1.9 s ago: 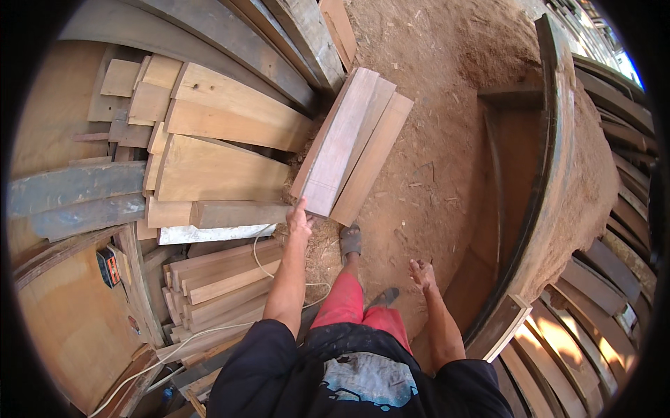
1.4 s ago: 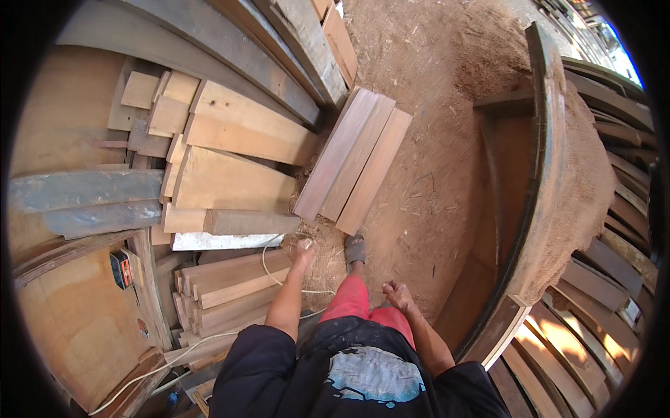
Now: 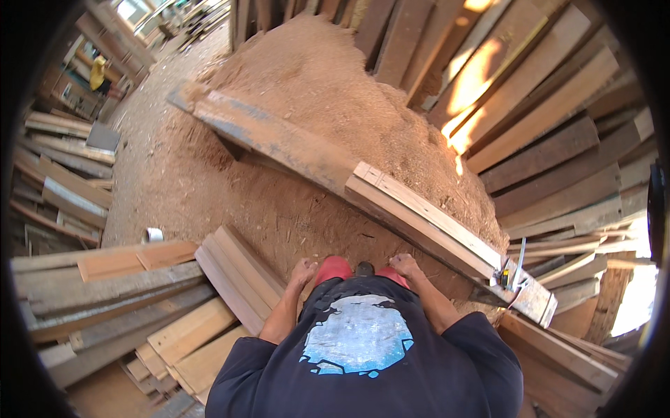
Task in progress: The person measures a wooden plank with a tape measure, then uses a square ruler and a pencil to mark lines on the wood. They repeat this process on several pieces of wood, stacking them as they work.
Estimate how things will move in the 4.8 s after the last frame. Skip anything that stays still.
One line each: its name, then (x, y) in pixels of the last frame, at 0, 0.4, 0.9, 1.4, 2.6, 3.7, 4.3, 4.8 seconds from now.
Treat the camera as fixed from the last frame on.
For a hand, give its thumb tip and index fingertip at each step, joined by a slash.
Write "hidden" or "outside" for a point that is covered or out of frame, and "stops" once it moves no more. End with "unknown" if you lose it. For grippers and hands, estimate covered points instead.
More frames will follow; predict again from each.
long pale plank: (429, 212) (429, 212) (429, 212) (431, 220) (424, 221) (386, 187) stops
long brown plank with grey patch: (421, 226) (421, 226) (421, 226) (421, 226) (418, 239) (424, 233) (426, 222) (438, 226)
left hand: (316, 263)/(309, 261) (349, 203)/(333, 193) (378, 191)/(378, 163) (423, 229)/(432, 208) (423, 218)/(422, 211) (394, 226)/(400, 214) (396, 224)/(423, 208) (398, 231)/(431, 211)
right hand: (389, 259)/(394, 261) (411, 277)/(413, 281) (408, 270)/(406, 276) (456, 271)/(449, 274) (460, 264)/(449, 270) (452, 270)/(444, 265) (453, 256)/(444, 256) (460, 261)/(450, 265)

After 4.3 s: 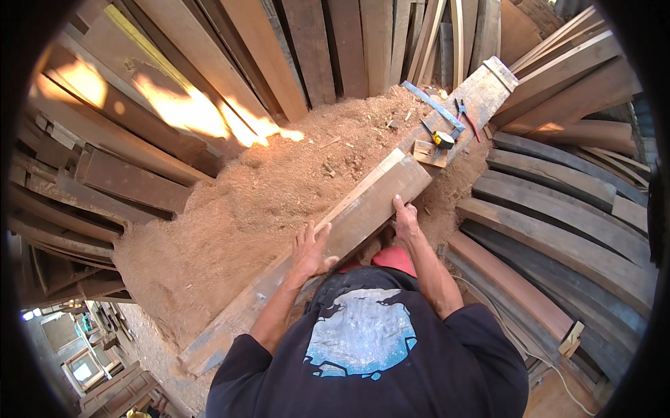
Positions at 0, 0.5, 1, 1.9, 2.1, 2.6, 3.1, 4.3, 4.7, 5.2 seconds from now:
long brown plank with grey patch: (343, 230) (352, 219) stops
metal try square with black handle: (437, 108) (437, 108) (437, 108) (433, 105) (447, 104) (455, 124) (384, 161) (388, 150) (389, 149) (397, 155)
black pencil: hidden hidden hidden hidden hidden (473, 170) (420, 171) (405, 176) (407, 172) (414, 166)
left hand: (335, 262)/(327, 225) (343, 261)/(332, 217) (361, 205)/(345, 197) (354, 212)/(342, 203) (354, 210)/(339, 197) (442, 168)/(447, 146) (367, 184)/(363, 167) (394, 207)/(400, 181) stops
right hand: (395, 195)/(390, 200) (403, 190)/(403, 202) (429, 133)/(433, 131) (448, 134)/(458, 130) (454, 129)/(458, 128) (460, 162)/(457, 167) (419, 178)/(416, 174) (405, 183)/(403, 171) (407, 176)/(405, 169) (412, 166)/(409, 163)

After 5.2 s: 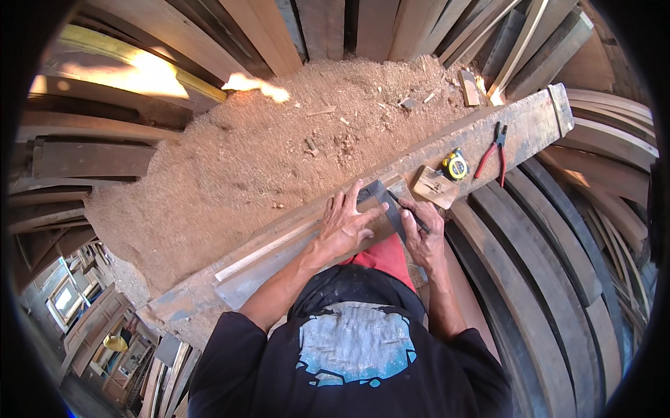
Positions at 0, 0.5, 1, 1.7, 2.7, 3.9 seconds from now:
metal try square with black handle: (390, 209) (398, 221) (364, 216) (368, 206) (378, 221) (364, 212)
black pencil: (409, 212) (430, 230) (376, 224) (378, 221) (395, 222) (373, 222)
left hand: (367, 236)/(387, 208) (368, 236)/(385, 207) (349, 248)/(362, 223) (357, 246)/(370, 220) (357, 246)/(373, 217) (353, 249)/(365, 221)
right hand: (406, 212)/(405, 203) (425, 227)/(424, 229) (374, 231)/(377, 217) (377, 226)/(379, 212) (391, 223)/(388, 215) (371, 229)/(374, 216)

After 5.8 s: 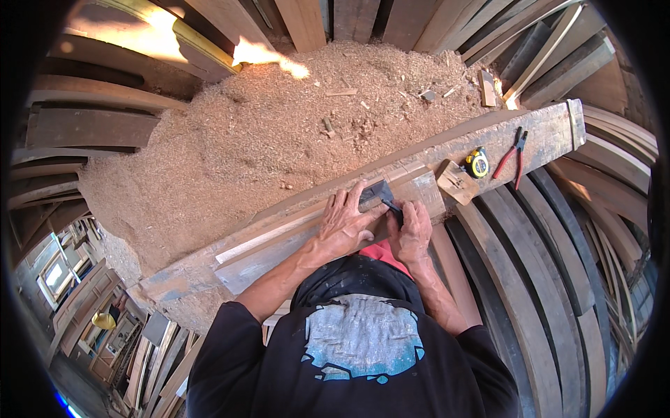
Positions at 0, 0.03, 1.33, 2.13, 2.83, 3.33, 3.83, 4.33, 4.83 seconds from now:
metal try square with black handle: (385, 196) (385, 196) (385, 209) (374, 192) (375, 181) stops
black pencil: (393, 208) (393, 208) (449, 241) (399, 233) (401, 228) (401, 228) (401, 227) (435, 231) (422, 234)
left hand: (368, 238)/(387, 209) (368, 238)/(387, 209) (355, 200)/(355, 168) (375, 253)/(378, 209) (373, 242)/(392, 216) stops
right hand: (393, 214)/(397, 205) (393, 214)/(397, 205) (440, 237)/(436, 237) (389, 236)/(385, 232) (385, 228)/(385, 224) (385, 229)/(385, 226) (385, 228)/(385, 226) (427, 227)/(423, 219) (419, 236)/(418, 230)

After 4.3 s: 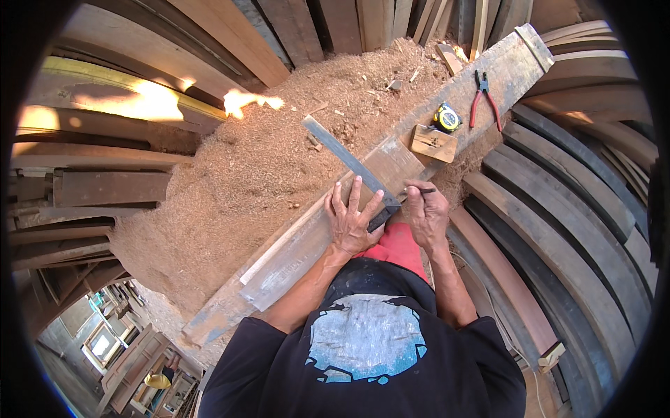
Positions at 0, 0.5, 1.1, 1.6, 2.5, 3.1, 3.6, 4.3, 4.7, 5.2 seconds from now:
metal try square with black handle: (357, 167) (357, 165) (358, 163) (358, 162) (359, 164) (509, 123) (503, 188) (443, 203) (398, 204) (379, 203)
black pencil: (421, 191) (410, 198) (413, 191) (408, 186) (413, 206) (507, 174) (518, 182) (460, 196) (416, 200) (409, 195)
right hand: (410, 188)/(406, 184) (407, 201)/(406, 197) (410, 190)/(410, 188) (404, 184)/(405, 182) (405, 206)/(405, 210) (516, 157)/(505, 152) (511, 166)/(511, 168) (444, 184)/(447, 187) (400, 196)/(398, 196) (401, 196)/(401, 191)

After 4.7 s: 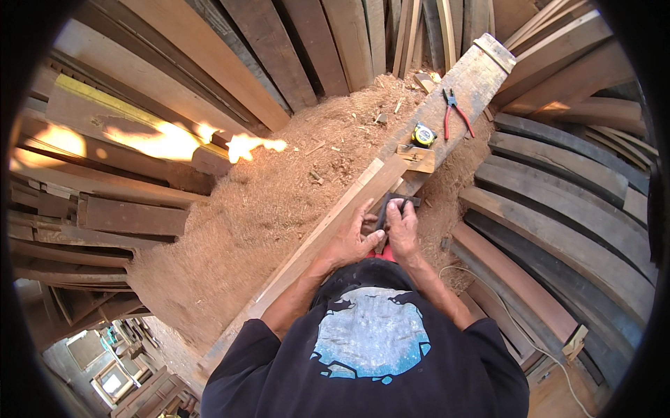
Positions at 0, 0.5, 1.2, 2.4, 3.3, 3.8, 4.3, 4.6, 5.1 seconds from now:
metal try square with black handle: (387, 212) (372, 215) (384, 185) (386, 185) (396, 190) (384, 207) (376, 196) stops
black pencil: (403, 207) (396, 203) (400, 190) (401, 193) (415, 184) (402, 197) (389, 204) stops
left hand: (379, 234)/(372, 203) (340, 210)/(335, 191) (379, 219)/(386, 188) (380, 217)/(390, 189) (379, 215)/(389, 187) (368, 233)/(374, 201) (369, 231)/(377, 203) stops
right hand: (388, 205)/(388, 206) (389, 205)/(389, 202) (396, 201)/(397, 185) (401, 199)/(399, 186) (413, 183)/(411, 181) (398, 196)/(400, 197) (385, 211)/(385, 195) stops

